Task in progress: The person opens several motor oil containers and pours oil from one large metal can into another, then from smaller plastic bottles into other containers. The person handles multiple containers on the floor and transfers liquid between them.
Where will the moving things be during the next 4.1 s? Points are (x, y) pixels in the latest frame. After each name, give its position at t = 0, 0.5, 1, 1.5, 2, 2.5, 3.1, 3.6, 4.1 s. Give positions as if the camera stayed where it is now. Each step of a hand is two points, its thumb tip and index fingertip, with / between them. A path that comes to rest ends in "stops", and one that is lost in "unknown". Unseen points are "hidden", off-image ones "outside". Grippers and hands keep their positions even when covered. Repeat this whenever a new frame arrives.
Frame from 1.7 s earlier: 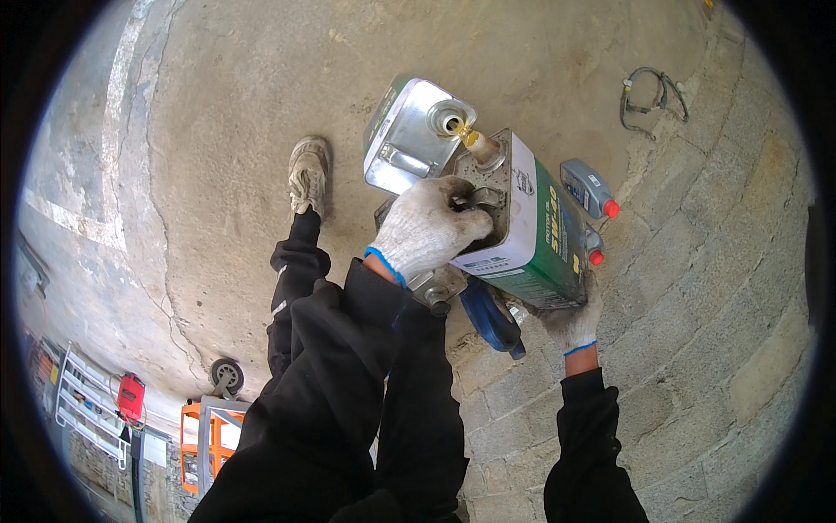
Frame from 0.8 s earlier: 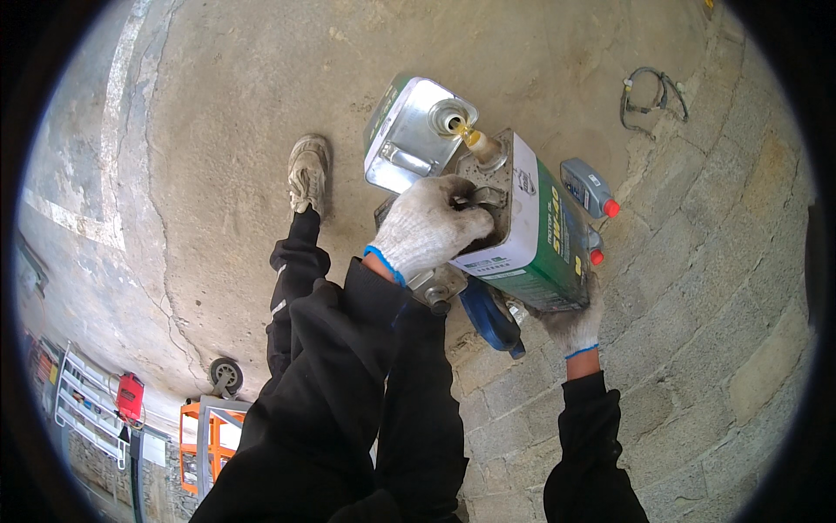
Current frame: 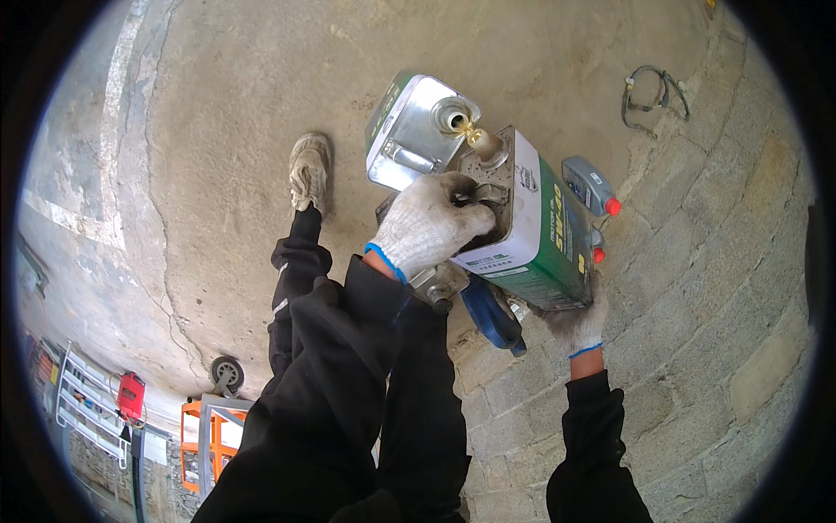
left hand: (486, 216)/(474, 205) (487, 212)/(473, 206) (481, 208)/(471, 201) (481, 202)/(471, 198) (478, 202)/(468, 197) (479, 201)/(469, 198) (478, 201)/(471, 196) (475, 199)/(466, 185) (463, 202)/(456, 182)

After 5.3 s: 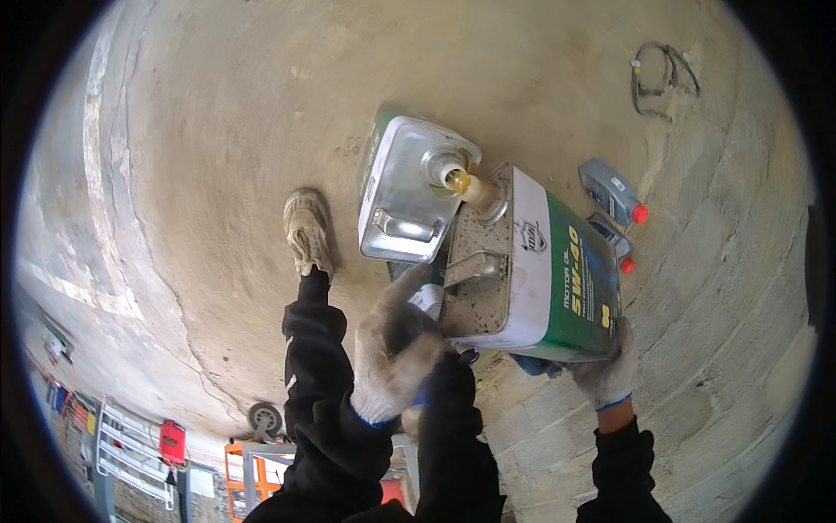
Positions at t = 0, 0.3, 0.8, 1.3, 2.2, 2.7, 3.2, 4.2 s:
left hand: (431, 340)/(416, 270) (444, 344)/(423, 269) (454, 341)/(442, 267) (456, 337)/(446, 268) (452, 337)/(455, 277) (452, 336)/(455, 277) (454, 335)/(458, 279) (448, 334)/(454, 272)
right hand: (627, 315)/(587, 296) (633, 319)/(594, 301) (643, 321)/(607, 301) (643, 322)/(605, 302) (646, 322)/(610, 304) stops

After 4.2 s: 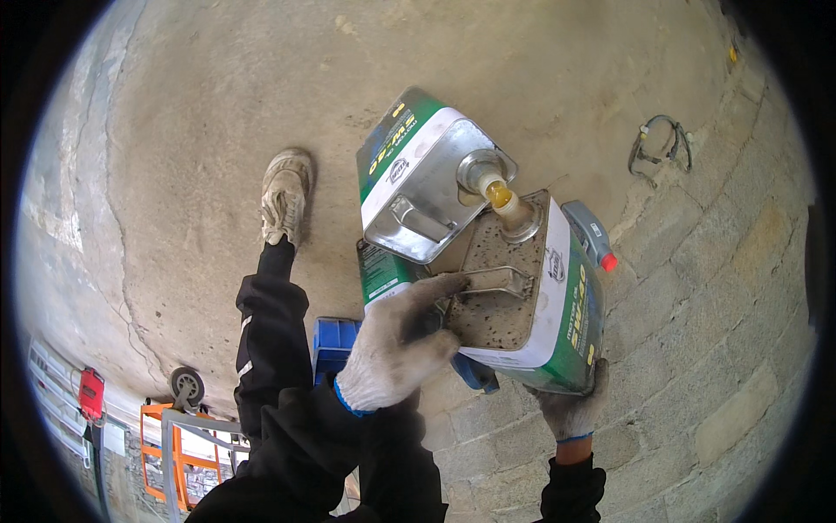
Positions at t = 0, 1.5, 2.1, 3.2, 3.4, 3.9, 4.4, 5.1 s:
green and white 5W-40 motor oil can with dirty top: (525, 294) (529, 298) (531, 297) (537, 298) (538, 298) (542, 301) stops
left hand: (446, 343)/(454, 279) (445, 342)/(458, 280) (445, 340)/(462, 282) (447, 345)/(464, 290) (448, 344)/(466, 290) (448, 344)/(470, 290) stops
right hand: (607, 363)/(574, 338) (614, 365)/(580, 339) (614, 364)/(580, 340) (626, 361)/(587, 340) (628, 362)/(590, 340) (638, 365)/(596, 345) (637, 367)/(601, 348) (644, 363)/(601, 347)

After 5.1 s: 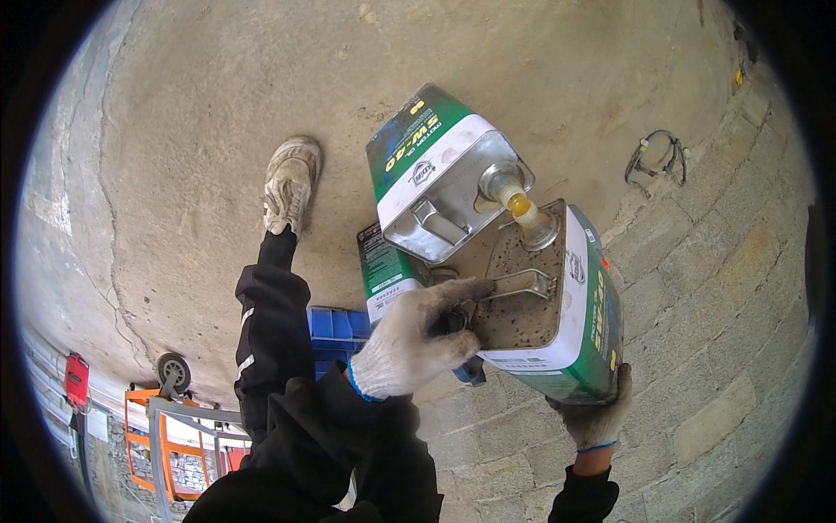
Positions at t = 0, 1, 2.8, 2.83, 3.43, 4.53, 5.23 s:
green and white 5W-40 motor oil can with dirty top: (547, 305) (554, 309) (562, 317) (562, 317) (577, 320) (582, 324) (575, 320)
left hand: (466, 345)/(485, 289) (468, 345)/(493, 285) (467, 339)/(488, 280) (467, 338)/(487, 282) (463, 329)/(482, 279) (447, 317)/(466, 276) (445, 319)/(463, 287)
right hand: (632, 366)/(592, 348) (647, 368)/(605, 352) (652, 391)/(612, 368) (653, 391)/(613, 367) (672, 409)/(639, 381) (638, 454)/(644, 427) (630, 438)/(629, 409)

